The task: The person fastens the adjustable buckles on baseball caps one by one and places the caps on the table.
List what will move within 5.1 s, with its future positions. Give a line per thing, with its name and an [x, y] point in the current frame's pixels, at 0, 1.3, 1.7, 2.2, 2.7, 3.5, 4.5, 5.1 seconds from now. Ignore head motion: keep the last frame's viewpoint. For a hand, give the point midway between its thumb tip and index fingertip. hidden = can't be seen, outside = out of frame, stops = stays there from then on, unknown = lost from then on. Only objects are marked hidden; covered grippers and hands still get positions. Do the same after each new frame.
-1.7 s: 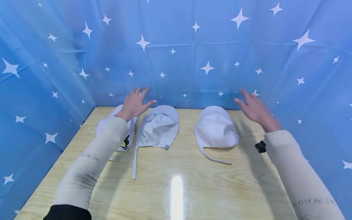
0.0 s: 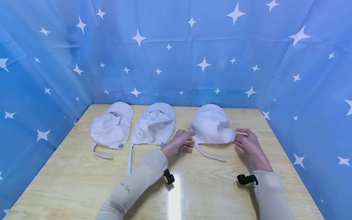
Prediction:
white baseball cap: [212, 125] [208, 125] [208, 125] [208, 124] [206, 123] stops
left hand: [198, 135] [211, 150] [212, 156] [206, 153] [207, 150] [209, 144] stops
right hand: [240, 133] [230, 140] [229, 146] [226, 154] [223, 149] [222, 149] [220, 142] [219, 142]

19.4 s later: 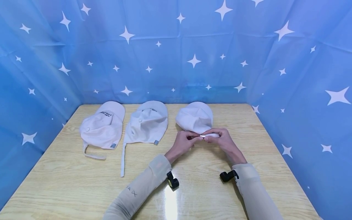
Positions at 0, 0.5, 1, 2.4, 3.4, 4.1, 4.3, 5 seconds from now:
left hand: [207, 137] [206, 137] [204, 137] [204, 139] [204, 139] [207, 138] [207, 137] [189, 128]

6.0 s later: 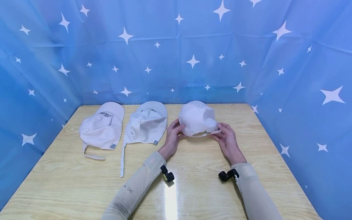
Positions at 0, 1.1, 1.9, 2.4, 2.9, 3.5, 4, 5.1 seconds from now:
white baseball cap: [197, 119] [233, 120] stops
white baseball cap: [146, 123] [146, 123] [146, 123] [146, 123] [146, 123] [146, 123] [146, 123] [153, 124]
left hand: [187, 122] [221, 123] [223, 128] [206, 134] [184, 136] [137, 118] [130, 118] [143, 120]
right hand: [222, 125] [260, 124] [267, 126] [260, 117] [212, 120] [178, 124] [173, 121] [176, 123]

